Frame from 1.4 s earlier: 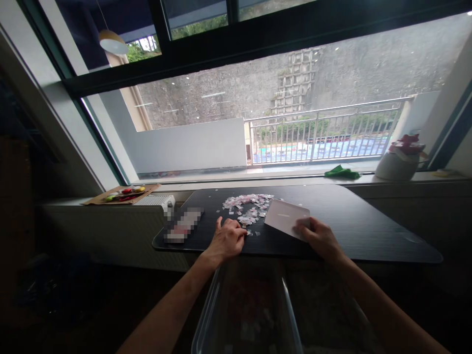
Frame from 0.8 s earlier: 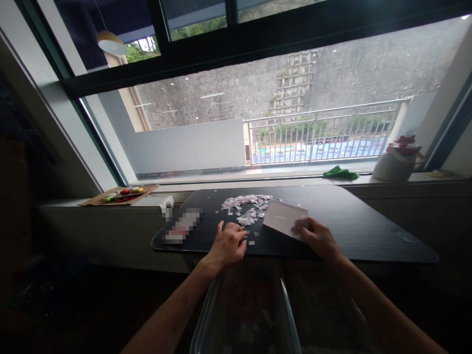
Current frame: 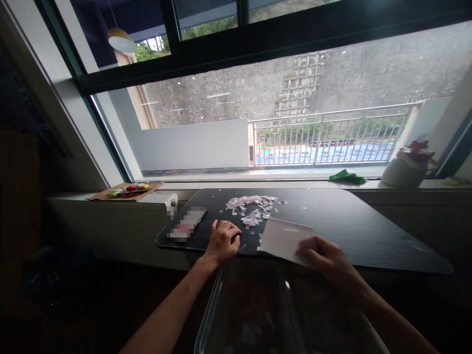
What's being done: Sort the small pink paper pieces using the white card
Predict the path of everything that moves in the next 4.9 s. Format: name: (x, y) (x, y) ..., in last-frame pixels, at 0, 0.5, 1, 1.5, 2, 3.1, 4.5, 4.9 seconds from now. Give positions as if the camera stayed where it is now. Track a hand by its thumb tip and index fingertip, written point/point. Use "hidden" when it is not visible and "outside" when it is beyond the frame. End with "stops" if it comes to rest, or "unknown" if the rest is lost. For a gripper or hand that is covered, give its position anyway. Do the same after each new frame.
white card: (286, 240) (290, 231) (279, 234) (295, 234) (300, 235) (299, 218) (316, 236) (321, 238)
right hand: (302, 246)/(299, 246) (301, 240)/(301, 240) (293, 242)/(292, 241) (303, 243)/(304, 242) (311, 246)/(312, 244) (309, 225)/(311, 220) (333, 241)/(333, 237) (336, 243)/(335, 240)

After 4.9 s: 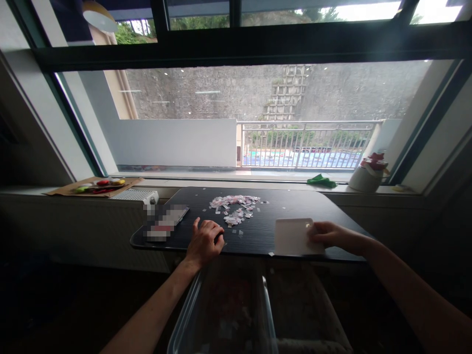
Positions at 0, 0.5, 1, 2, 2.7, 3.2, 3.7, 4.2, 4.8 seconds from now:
white card: (296, 236) (293, 234) (253, 224) (259, 236) (250, 215) (254, 220) (266, 218) stops
left hand: (221, 236)/(224, 235) (221, 236)/(224, 235) (218, 232)/(223, 232) (218, 232)/(223, 232) (215, 228)/(220, 228) (225, 234)/(230, 233) (230, 228)/(229, 231) (232, 224)/(233, 228) (230, 231)/(228, 232)
right hand: (308, 240)/(307, 237) (305, 237)/(305, 234) (263, 230)/(264, 226) (271, 240)/(269, 235) (260, 221)/(262, 218) (264, 224)/(264, 221) (274, 227)/(273, 224) stops

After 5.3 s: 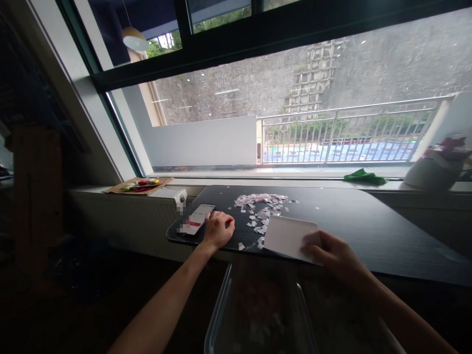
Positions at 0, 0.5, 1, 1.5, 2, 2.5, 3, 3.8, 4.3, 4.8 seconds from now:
white card: (291, 238) (289, 233) (306, 234) (297, 235) (308, 240) (285, 233) (314, 244) (291, 226) (318, 234) (348, 230)
right hand: (306, 244)/(303, 241) (298, 243)/(297, 240) (314, 246)/(315, 241) (315, 247)/(313, 243) (322, 251)/(321, 248) (300, 243)/(296, 240) (326, 255)/(326, 253) (306, 237)/(304, 234) (338, 241)/(333, 237) (359, 238)/(360, 235)

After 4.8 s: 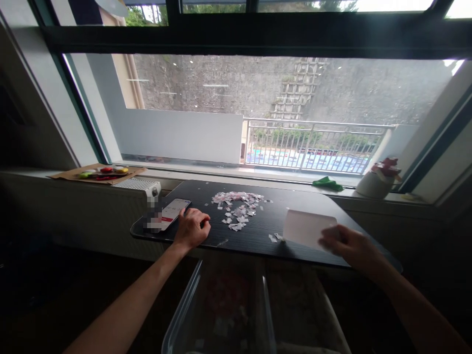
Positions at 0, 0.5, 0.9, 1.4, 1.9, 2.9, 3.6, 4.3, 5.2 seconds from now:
white card: (309, 229) (307, 238) (301, 230) (302, 234) (291, 237) (296, 238) (279, 220) (263, 221) (270, 222)
left hand: (207, 222)/(209, 223) (206, 222)/(209, 223) (206, 222)/(209, 223) (207, 222)/(209, 223) (206, 222)/(209, 223) (206, 222)/(209, 223) (207, 222)/(209, 223) (222, 230)/(225, 228) (228, 232)/(224, 233)
right hand: (317, 235)/(318, 233) (320, 245)/(318, 243) (314, 238)/(313, 236) (316, 241)/(313, 237) (305, 241)/(304, 239) (311, 244)/(309, 238) (288, 228)/(289, 225) (273, 228)/(271, 225) (282, 229)/(277, 226)

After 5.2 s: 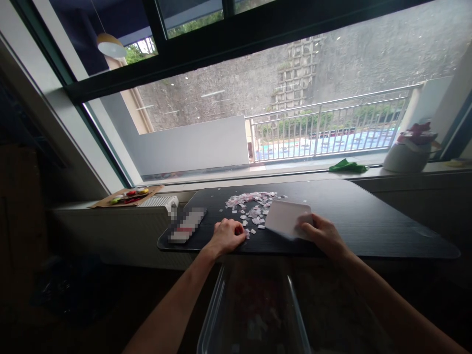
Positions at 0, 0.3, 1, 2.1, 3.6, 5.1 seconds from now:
white card: (288, 219) (287, 219) (296, 217) (272, 221) (328, 224) (336, 236)
left hand: (246, 235)/(243, 237) (244, 223)/(244, 229) (232, 225)/(236, 220) (236, 229)/(240, 226) stops
right hand: (301, 224)/(297, 222) (301, 224)/(296, 222) (306, 223)/(303, 221) (286, 226)/(285, 225) (344, 229)/(339, 226) (355, 240)/(351, 235)

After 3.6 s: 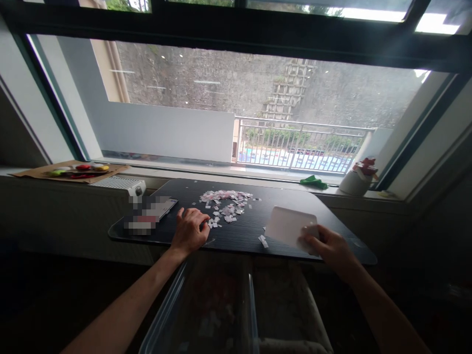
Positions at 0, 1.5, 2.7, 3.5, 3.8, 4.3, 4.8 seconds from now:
white card: (291, 228) (296, 239) (286, 237) (284, 234) (287, 232) (287, 231) (277, 225)
right hand: (303, 234)/(300, 231) (310, 244)/(307, 240) (301, 243)/(298, 236) (297, 240)/(296, 233) (299, 238)/(299, 231) (297, 235)/(295, 230) (288, 229)/(286, 226)

